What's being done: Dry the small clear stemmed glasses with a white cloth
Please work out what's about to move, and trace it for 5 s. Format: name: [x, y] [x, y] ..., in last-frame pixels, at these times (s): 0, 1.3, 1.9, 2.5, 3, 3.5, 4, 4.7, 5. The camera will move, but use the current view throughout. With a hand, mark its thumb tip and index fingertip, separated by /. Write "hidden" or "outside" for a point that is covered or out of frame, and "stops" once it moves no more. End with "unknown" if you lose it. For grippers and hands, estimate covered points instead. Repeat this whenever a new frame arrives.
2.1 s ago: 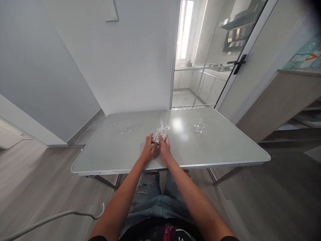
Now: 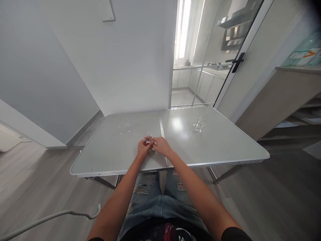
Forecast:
white cloth: [152, 149] [150, 146] [151, 147] [151, 146] [151, 148] [151, 148] [152, 154] [155, 148] [188, 140]
small clear stemmed glass: [149, 140] [140, 140] [139, 140] [140, 140] [138, 140] [139, 140] [142, 141] [150, 139] [190, 130]
left hand: [154, 142]/[152, 138] [146, 138]/[141, 138] [145, 139]/[141, 139] [146, 139]/[142, 139] [144, 138]/[140, 138] [145, 138]/[141, 138] [147, 139]/[143, 135] [153, 143]/[149, 134] [150, 139]/[151, 141]
right hand: [153, 143]/[150, 144] [153, 143]/[152, 142] [153, 145]/[152, 142] [154, 145]/[152, 139] [154, 146]/[151, 142] [154, 146]/[152, 137] [154, 142]/[153, 147] [154, 143]/[152, 142] [187, 131]/[187, 129]

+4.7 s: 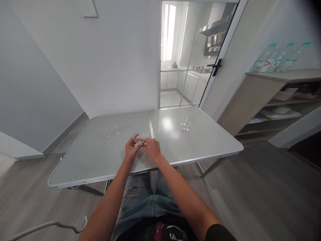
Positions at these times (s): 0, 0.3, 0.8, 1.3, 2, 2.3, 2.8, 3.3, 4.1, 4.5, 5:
white cloth: [145, 149] [176, 138] [193, 140] [191, 140] [192, 141] [181, 149] [162, 151] [158, 151] [151, 139] [153, 144] [152, 146]
small clear stemmed glass: [139, 140] [176, 129] [191, 130] [189, 130] stops
small clear stemmed glass: [116, 129] [116, 129] [116, 129] [116, 129] [116, 129] [116, 129] [116, 130] [120, 129] [146, 140] [149, 142] [149, 142]
left hand: [142, 144]/[138, 135] [140, 140]/[140, 142] [141, 141]/[141, 143] [141, 141]/[141, 143] [141, 141]/[141, 144] [139, 141]/[139, 144] [121, 132]/[115, 131] [123, 129]/[123, 128] [146, 144]/[146, 139] stops
right hand: [143, 144]/[142, 143] [174, 130]/[175, 129] [192, 131]/[192, 133] [191, 132]/[192, 133] [190, 134]/[195, 133] [180, 144]/[180, 138] [163, 144]/[163, 141] [160, 145]/[160, 143] [155, 143]/[153, 137] [154, 145]/[156, 140] [153, 137]/[156, 135]

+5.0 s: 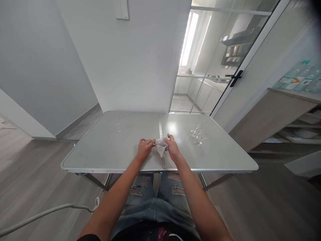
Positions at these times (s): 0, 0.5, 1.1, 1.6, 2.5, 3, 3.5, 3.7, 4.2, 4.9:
white cloth: [161, 148] [162, 147] [163, 147] [164, 147] [163, 143] [164, 146] [164, 144] [167, 139] [157, 141] [161, 141]
small clear stemmed glass: [159, 143] [159, 144] [159, 144] [159, 144] [158, 142] [158, 143] [158, 141] [157, 140] stops
left hand: [155, 145]/[156, 140] [155, 147]/[156, 145] [155, 147]/[156, 146] [155, 146]/[155, 144] [155, 146]/[156, 144] [155, 146]/[155, 144] [154, 144]/[154, 143] [154, 144]/[154, 142] [151, 141]/[151, 146] [152, 143]/[153, 143]

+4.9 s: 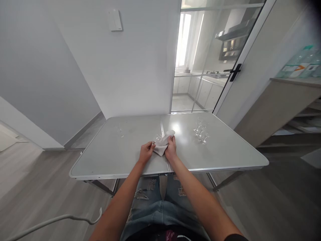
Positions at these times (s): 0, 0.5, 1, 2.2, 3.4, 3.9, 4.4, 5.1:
white cloth: [163, 143] [161, 140] [161, 143] [162, 146] hidden [161, 137] [165, 133] [156, 136]
right hand: [169, 136]/[168, 135] [160, 142]/[163, 134] [167, 136]/[160, 134] [163, 140]/[164, 136] unknown

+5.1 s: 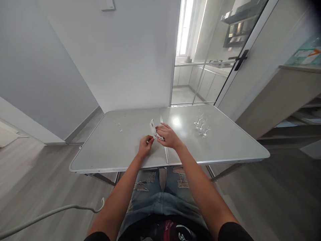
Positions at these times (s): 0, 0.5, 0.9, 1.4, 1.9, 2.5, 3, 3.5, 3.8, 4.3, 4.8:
white cloth: [155, 130] [153, 129] [158, 129] [157, 139] [159, 139] [158, 140] [159, 139] [160, 138] [157, 139] stops
small clear stemmed glass: [157, 135] [157, 134] [160, 132] [160, 133] [163, 131] stops
left hand: [153, 139]/[153, 141] [153, 139]/[153, 141] [153, 139]/[153, 141] [154, 138]/[154, 140] [159, 144]/[161, 138] [154, 139]/[156, 135] [154, 139]/[154, 133] [155, 139]/[155, 134] [152, 137]/[156, 139] [156, 139]/[156, 136] [154, 138]/[156, 136]
right hand: [158, 139]/[158, 138] [158, 134]/[156, 132] [169, 125]/[167, 128] [157, 137]/[157, 136] [160, 135]/[159, 136] [159, 136]/[158, 138] [156, 137]/[156, 138] [162, 135]/[161, 136] [153, 139]/[153, 142] [159, 135]/[158, 138] [157, 136]/[157, 140]

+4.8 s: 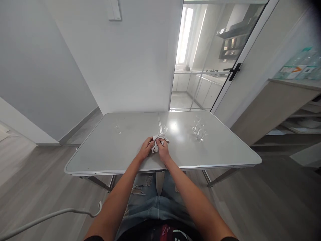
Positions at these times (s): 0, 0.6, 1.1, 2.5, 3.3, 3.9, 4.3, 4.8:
small clear stemmed glass: [162, 133] [147, 138] [148, 139] [138, 138] stops
left hand: [153, 141]/[155, 140] [149, 140]/[149, 135] [152, 142]/[150, 136] [146, 138]/[138, 135] [144, 137]/[137, 135] stops
right hand: [156, 139]/[156, 143] [153, 142]/[154, 146] [152, 142]/[152, 139] [152, 146]/[151, 142] [150, 148]/[150, 144] stops

